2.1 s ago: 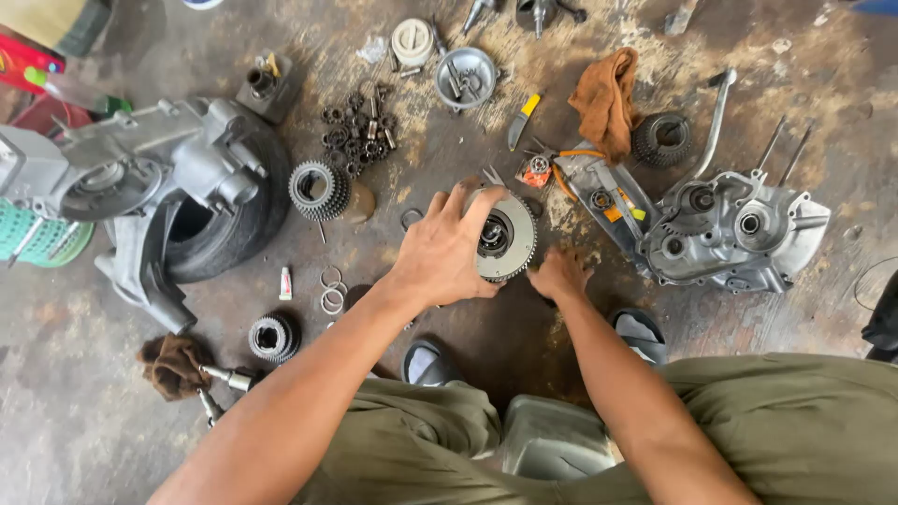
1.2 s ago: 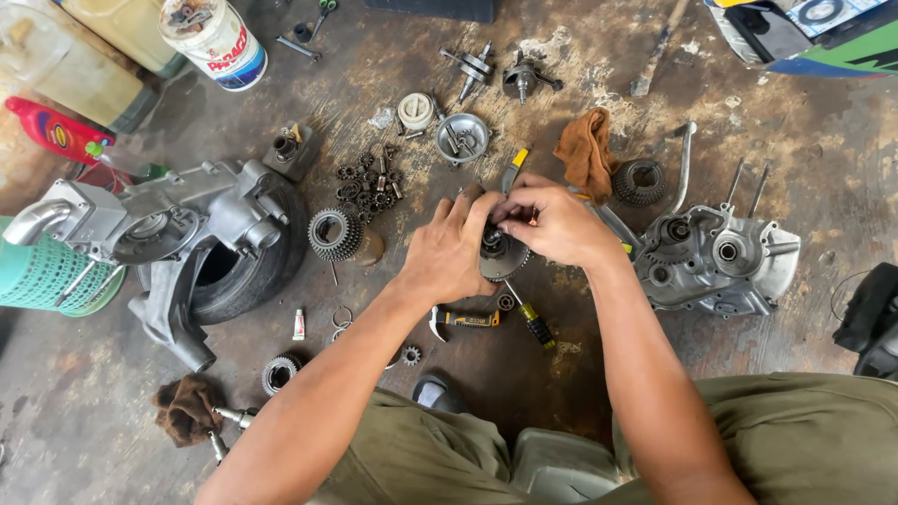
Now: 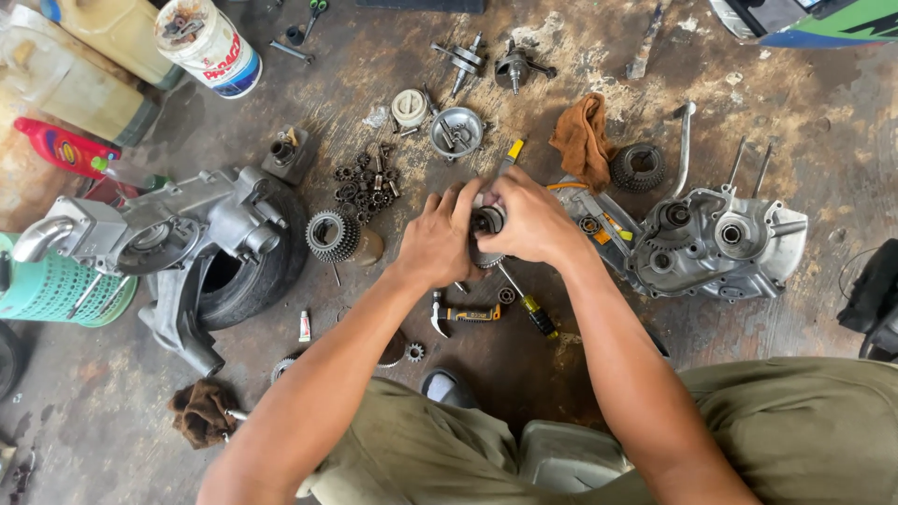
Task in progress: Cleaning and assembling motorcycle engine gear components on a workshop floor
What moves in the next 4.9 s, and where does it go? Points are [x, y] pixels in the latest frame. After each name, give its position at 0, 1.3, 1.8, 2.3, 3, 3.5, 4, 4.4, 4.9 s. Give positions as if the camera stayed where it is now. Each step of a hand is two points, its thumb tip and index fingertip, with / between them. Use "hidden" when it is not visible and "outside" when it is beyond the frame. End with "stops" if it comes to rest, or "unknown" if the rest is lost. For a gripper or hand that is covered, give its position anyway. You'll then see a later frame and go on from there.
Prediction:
metal snap ring: [487, 220] hidden [539, 209] [499, 175] [517, 143] [584, 145] [689, 200] [651, 209] [620, 238]
orange rag: [582, 140] [582, 140] [582, 140] [582, 140] [647, 106] [682, 199] [690, 258] [657, 255] [625, 262]
left hand: [480, 271]/[478, 179] [497, 238]/[465, 214] [501, 180]/[512, 176] [505, 171]/[508, 169] [529, 141]/[531, 141] [602, 150]/[607, 143] [653, 202]/[657, 186] [618, 226]/[618, 214] [601, 250]/[604, 244]
right hand: [477, 244]/[492, 207] [533, 211]/[523, 215] [558, 194]/[528, 214] [585, 135]/[586, 146] [668, 97]/[688, 88] [693, 201]/[713, 164] [760, 264]/[756, 290] [736, 249]/[733, 259] [653, 244]/[650, 224]

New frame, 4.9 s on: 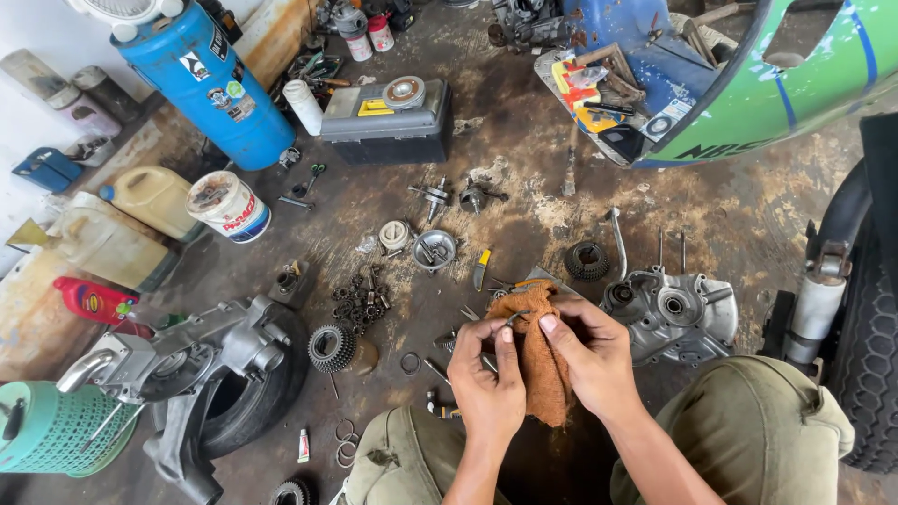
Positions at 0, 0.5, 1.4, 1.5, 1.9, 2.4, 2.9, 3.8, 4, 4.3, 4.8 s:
metal snap ring: [516, 323] [521, 327] [514, 327] [512, 326] [519, 326] [525, 323] [525, 319] [525, 312] [554, 295] [557, 294] hidden
orange rag: [539, 345] [534, 336] [529, 343] [527, 343] [531, 339] [551, 344] [541, 343] [534, 346] [546, 335] [540, 317] [523, 325]
left hand: [505, 334]/[508, 328] [513, 343]/[515, 337] [507, 343]/[510, 335] [503, 341]/[506, 334] [509, 344]/[511, 332] [517, 333]/[516, 318] [519, 332]/[519, 324] [507, 329]/[512, 320] [504, 330]/[513, 316] [555, 342]/[532, 307] [524, 340]/[516, 315]
right hand: [547, 326]/[544, 312] [549, 329]/[547, 319] [541, 331]/[542, 323] [539, 331]/[541, 326] [547, 333]/[545, 322] [563, 328]/[565, 317] [552, 337]/[554, 322] [546, 324]/[541, 318] [578, 307]/[570, 297] [576, 309]/[564, 298] [568, 332]/[569, 326]

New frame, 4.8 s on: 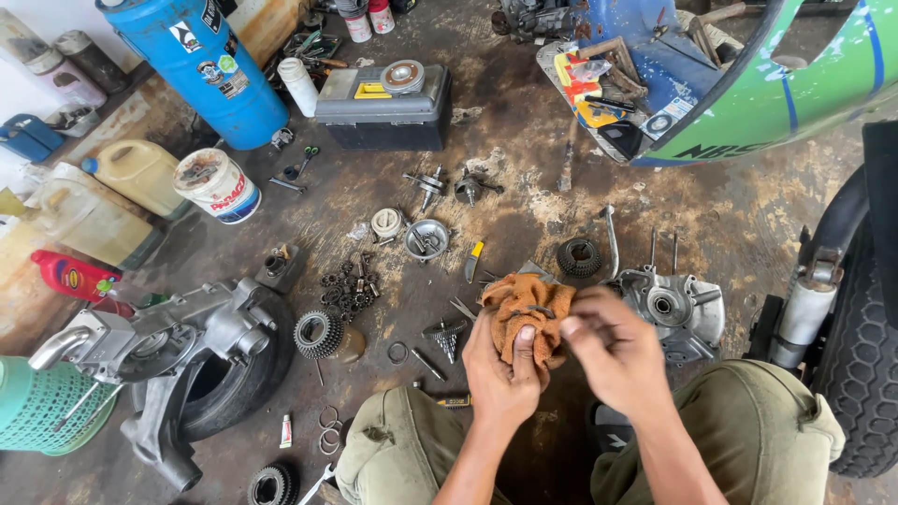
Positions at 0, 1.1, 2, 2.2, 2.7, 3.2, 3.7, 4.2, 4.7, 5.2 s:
metal snap ring: hidden [530, 320] [539, 339] [542, 335] [548, 318] [563, 328] [551, 326] [576, 309] [562, 316] [544, 334]
orange rag: [525, 317] [515, 328] [507, 325] [513, 345] [528, 334] [531, 360] [538, 332] [517, 325] [530, 329] [528, 331]
left hand: [525, 332]/[518, 307] [514, 327]/[517, 311] [517, 349]/[506, 328] [525, 345]/[518, 328] [533, 340]/[523, 315] [520, 325]/[530, 322] [541, 328]/[538, 332] [496, 302]/[471, 271] [496, 317]/[507, 300] [528, 328]/[523, 311]
right hand: [569, 327]/[570, 321] [540, 335]/[528, 324] [545, 345]/[540, 366] [555, 327]/[540, 347] [558, 320]/[545, 325] [575, 315]/[565, 319] [563, 324]/[552, 330] [603, 301]/[586, 299] [556, 345]/[592, 319] [540, 357]/[571, 319]

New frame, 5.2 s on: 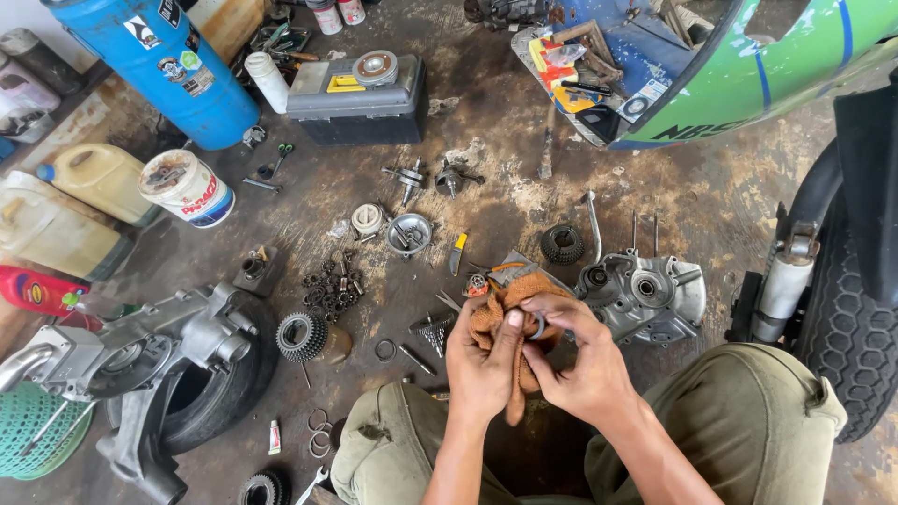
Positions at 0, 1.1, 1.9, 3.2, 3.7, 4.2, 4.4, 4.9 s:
metal snap ring: [530, 324] [541, 339] [479, 240] hidden [457, 229] [427, 239] [429, 244] [443, 250]
orange rag: [514, 323] [476, 335] [411, 272] [491, 216] [476, 223] stops
left hand: [514, 319]/[508, 303] [436, 326]/[451, 294] [414, 239]/[392, 258] [488, 219]/[487, 220] [460, 272]/[455, 262] [428, 266]/[431, 267] [399, 261]/[406, 266] [442, 310]/[388, 316]
right hand: [527, 348]/[556, 308] [550, 344]/[556, 292] [490, 255]/[480, 216] [515, 221]/[511, 215] [480, 255]/[464, 253] [454, 279]/[452, 272] [453, 278]/[455, 275] [468, 279]/[467, 281]

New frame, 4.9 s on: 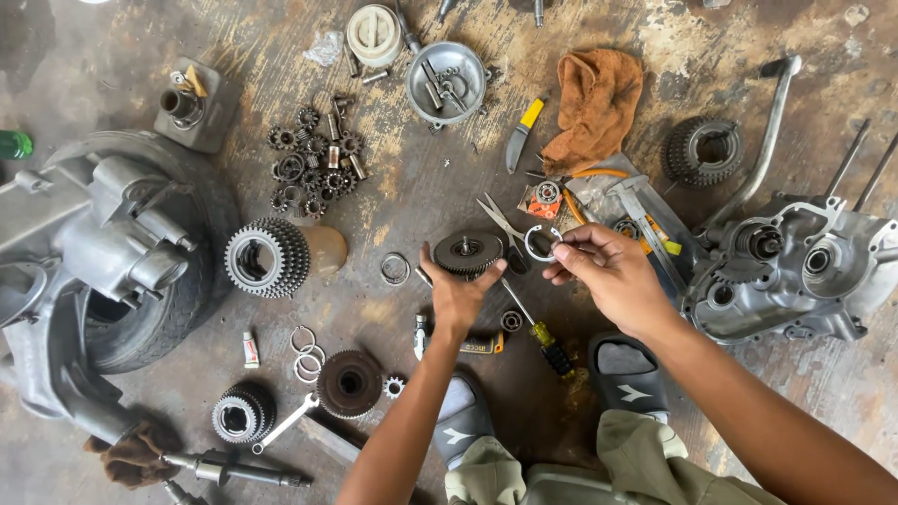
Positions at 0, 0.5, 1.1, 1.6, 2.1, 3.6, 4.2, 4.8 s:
large steel gear cluster with shaft: [467, 257] [470, 268] [511, 304] [454, 296] [431, 316] [460, 319] stops
metal snap ring: [543, 243] [565, 242] [550, 252] [546, 273] [546, 269] hidden hidden hidden
claw hammer with black and yellow handle: [466, 342] [466, 342] [466, 342] [466, 342] [457, 346] [509, 311] [519, 313] [518, 314]
left hand: [503, 262]/[421, 243] [503, 278]/[440, 244] [538, 350]/[485, 260] [465, 318]/[430, 275] [388, 322]/[419, 289] [435, 281]/[458, 282] [428, 286]/[463, 287] [435, 288]/[464, 292]
right hand: [561, 250]/[557, 248] [558, 253]/[560, 254] [532, 266]/[540, 267] [543, 284]/[548, 261] [468, 363]/[467, 338] [520, 334]/[513, 302] [534, 332]/[529, 300] [523, 337]/[521, 302]

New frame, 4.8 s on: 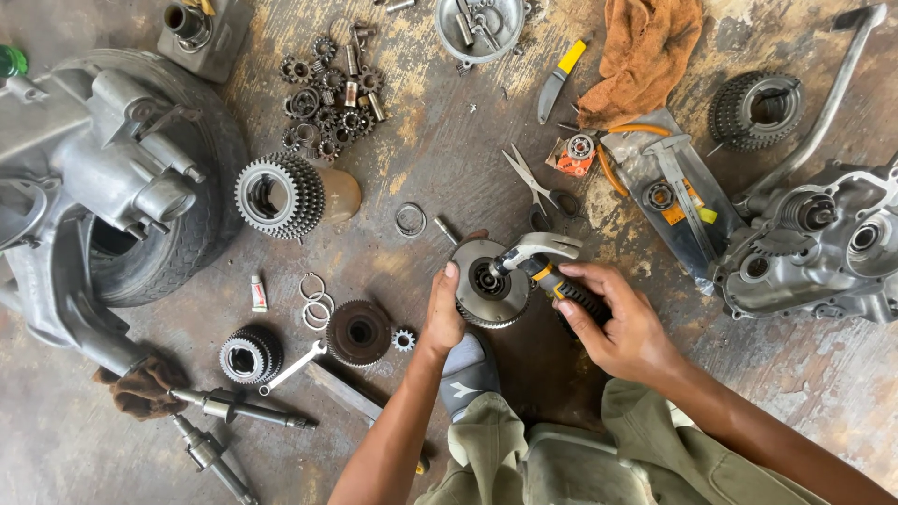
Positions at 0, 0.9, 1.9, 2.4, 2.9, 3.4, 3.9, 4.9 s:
large steel gear cluster with shaft: [490, 282] [486, 274] [482, 257] [508, 271] [549, 296] [535, 273] [500, 284] [475, 283]
claw hammer with black and yellow handle: [553, 281] hidden hidden [580, 256] [586, 236] [597, 249] [563, 266] [572, 298]
left hand: [469, 246]/[497, 253] [431, 260]/[465, 228] [414, 252]/[479, 234] [457, 273]/[476, 226] [496, 297]/[499, 240] [529, 324]/[488, 224] [450, 267]/[506, 245] [412, 267]/[482, 244]
right hand: [559, 306]/[560, 268] [566, 301]/[577, 264] [525, 312]/[554, 252] [537, 310]/[543, 296] [553, 302]/[560, 285] [583, 303]/[588, 286] [605, 298]/[638, 228] [596, 302]/[602, 253]

